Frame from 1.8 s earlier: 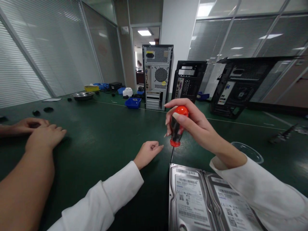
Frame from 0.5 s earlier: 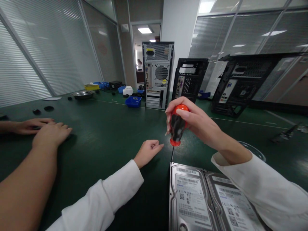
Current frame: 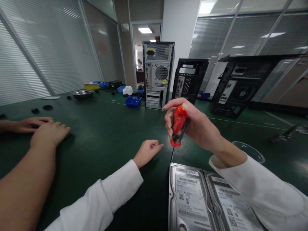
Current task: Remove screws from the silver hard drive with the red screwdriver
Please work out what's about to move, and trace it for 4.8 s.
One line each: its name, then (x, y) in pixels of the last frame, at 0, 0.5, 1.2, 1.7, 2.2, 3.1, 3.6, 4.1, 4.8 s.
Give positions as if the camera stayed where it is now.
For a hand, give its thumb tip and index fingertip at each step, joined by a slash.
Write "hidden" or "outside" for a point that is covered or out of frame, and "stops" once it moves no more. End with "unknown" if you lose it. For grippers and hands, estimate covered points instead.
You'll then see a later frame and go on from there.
red and black screwdriver: (178, 132) (184, 132) (183, 132) (183, 134) (182, 134) (178, 133) (181, 133) (178, 136) (186, 135)
right hand: (181, 107)/(167, 111) (182, 112)/(179, 114) (189, 106)/(175, 116) (175, 124)/(177, 117) (174, 121)/(176, 119) (172, 121)/(166, 113) (172, 122)/(179, 114) (174, 127)/(173, 119) (178, 122)/(180, 120)

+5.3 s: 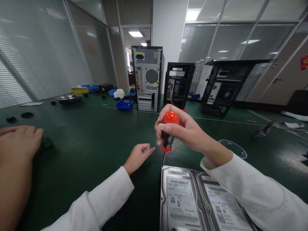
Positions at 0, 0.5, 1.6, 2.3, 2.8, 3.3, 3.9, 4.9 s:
right hand: (161, 130)/(162, 124) (169, 136)/(166, 124) (164, 140)/(165, 123) (161, 137)/(170, 122) (158, 138)/(164, 124) (163, 121)/(153, 122) (163, 119)/(159, 122) (160, 125)/(162, 119)

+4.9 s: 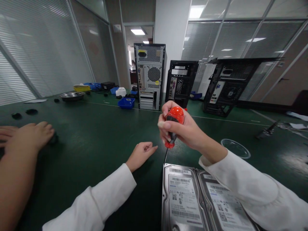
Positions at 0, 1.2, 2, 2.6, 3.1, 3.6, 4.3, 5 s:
right hand: (163, 122)/(165, 116) (162, 127)/(164, 118) (172, 110)/(161, 114) (166, 118)/(161, 118) (161, 128)/(169, 119) (167, 122)/(164, 121) (172, 112)/(162, 118) (171, 117)/(165, 117)

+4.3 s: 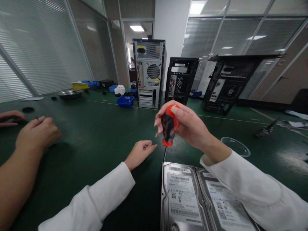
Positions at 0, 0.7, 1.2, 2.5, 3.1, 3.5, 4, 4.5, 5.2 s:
right hand: (172, 109)/(161, 115) (170, 113)/(165, 114) (175, 105)/(163, 115) (168, 117)/(163, 116) (164, 123)/(170, 112) (167, 115)/(164, 111) (168, 120)/(165, 119) (167, 119)/(160, 117) (162, 135)/(167, 121)

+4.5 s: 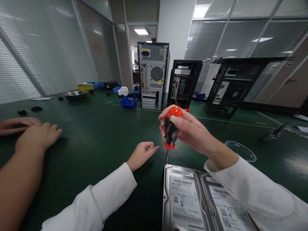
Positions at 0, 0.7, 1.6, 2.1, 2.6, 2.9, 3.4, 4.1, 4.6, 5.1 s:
red and black screwdriver: (172, 134) (179, 136) (173, 139) (175, 133) (177, 132) (175, 134) (177, 132) (179, 135) (174, 134) (173, 132)
right hand: (171, 121)/(164, 119) (166, 137)/(171, 123) (180, 110)/(156, 121) (178, 111)/(166, 114) (178, 111)/(168, 114) (167, 123)/(170, 117) (172, 115)/(171, 123) (165, 130)/(173, 119) (170, 122)/(169, 118) (177, 110)/(164, 120)

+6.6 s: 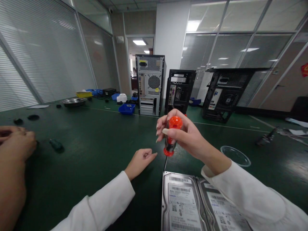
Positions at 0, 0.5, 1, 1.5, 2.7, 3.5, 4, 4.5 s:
right hand: (163, 132)/(169, 123) (164, 126)/(167, 123) (167, 123)/(166, 125) (170, 118)/(158, 121) (167, 126)/(164, 124) (171, 120)/(168, 123) (165, 128)/(171, 122) (162, 133)/(172, 125)

